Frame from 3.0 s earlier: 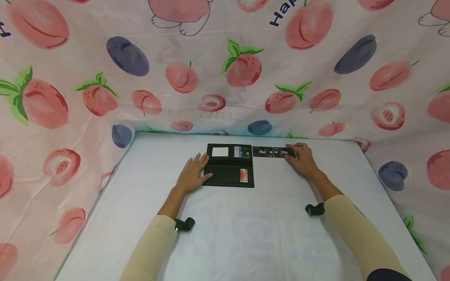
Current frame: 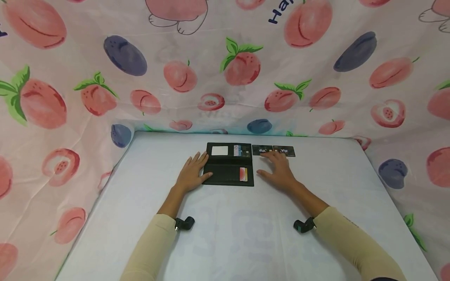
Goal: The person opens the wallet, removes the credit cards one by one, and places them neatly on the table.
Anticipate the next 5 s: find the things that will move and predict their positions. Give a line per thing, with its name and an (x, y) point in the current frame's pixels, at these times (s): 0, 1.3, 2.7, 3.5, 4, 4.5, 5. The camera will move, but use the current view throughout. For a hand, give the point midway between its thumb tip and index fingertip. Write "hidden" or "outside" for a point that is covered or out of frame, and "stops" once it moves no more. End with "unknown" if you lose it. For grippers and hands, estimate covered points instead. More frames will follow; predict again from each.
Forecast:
right hand: (260, 163) (250, 173) (242, 173) (247, 174) stops

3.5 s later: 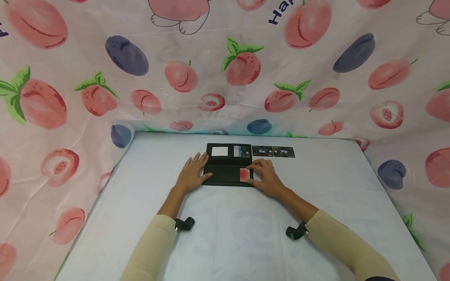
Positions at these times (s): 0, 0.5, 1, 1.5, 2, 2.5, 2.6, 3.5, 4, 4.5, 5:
right hand: (247, 174) (249, 174) (247, 174) (247, 175) (247, 174) (248, 175) (248, 175) (252, 174) (253, 174) (255, 174) (258, 173)

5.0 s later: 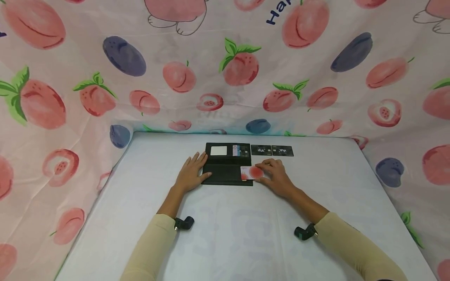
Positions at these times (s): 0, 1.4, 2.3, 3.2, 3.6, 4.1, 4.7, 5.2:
red and white card: (252, 173) (270, 162) (281, 159) (288, 157) (291, 156) (294, 154) (298, 154) (300, 154)
right hand: (256, 172) (274, 162) (286, 159) (293, 156) (296, 155) (299, 154) (303, 154) (305, 153)

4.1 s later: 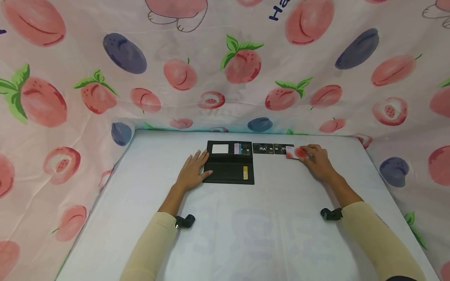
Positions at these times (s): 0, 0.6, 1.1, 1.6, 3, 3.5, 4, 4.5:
red and white card: (297, 153) (300, 153) (303, 152) (305, 152) stops
right hand: (301, 153) (305, 152) (308, 152) (310, 151) stops

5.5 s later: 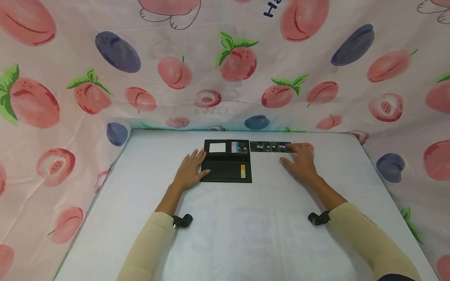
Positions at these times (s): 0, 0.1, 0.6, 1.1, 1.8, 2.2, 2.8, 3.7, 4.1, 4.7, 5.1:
right hand: (284, 152) (283, 152) (277, 155) (272, 158) (264, 163) (260, 165) (254, 168) (246, 170) stops

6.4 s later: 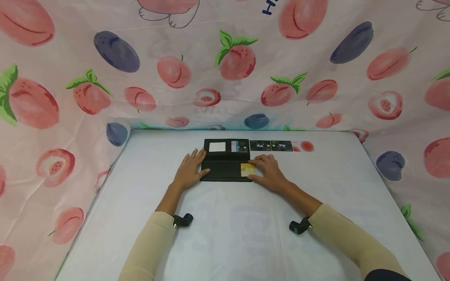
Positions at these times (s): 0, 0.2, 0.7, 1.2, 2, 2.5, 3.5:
gold card: (247, 169) (248, 169) (249, 170) (252, 169) (262, 166) (269, 164) (283, 156)
right hand: (249, 169) (248, 169) (250, 169) (253, 170) (266, 166) (274, 162) (288, 155)

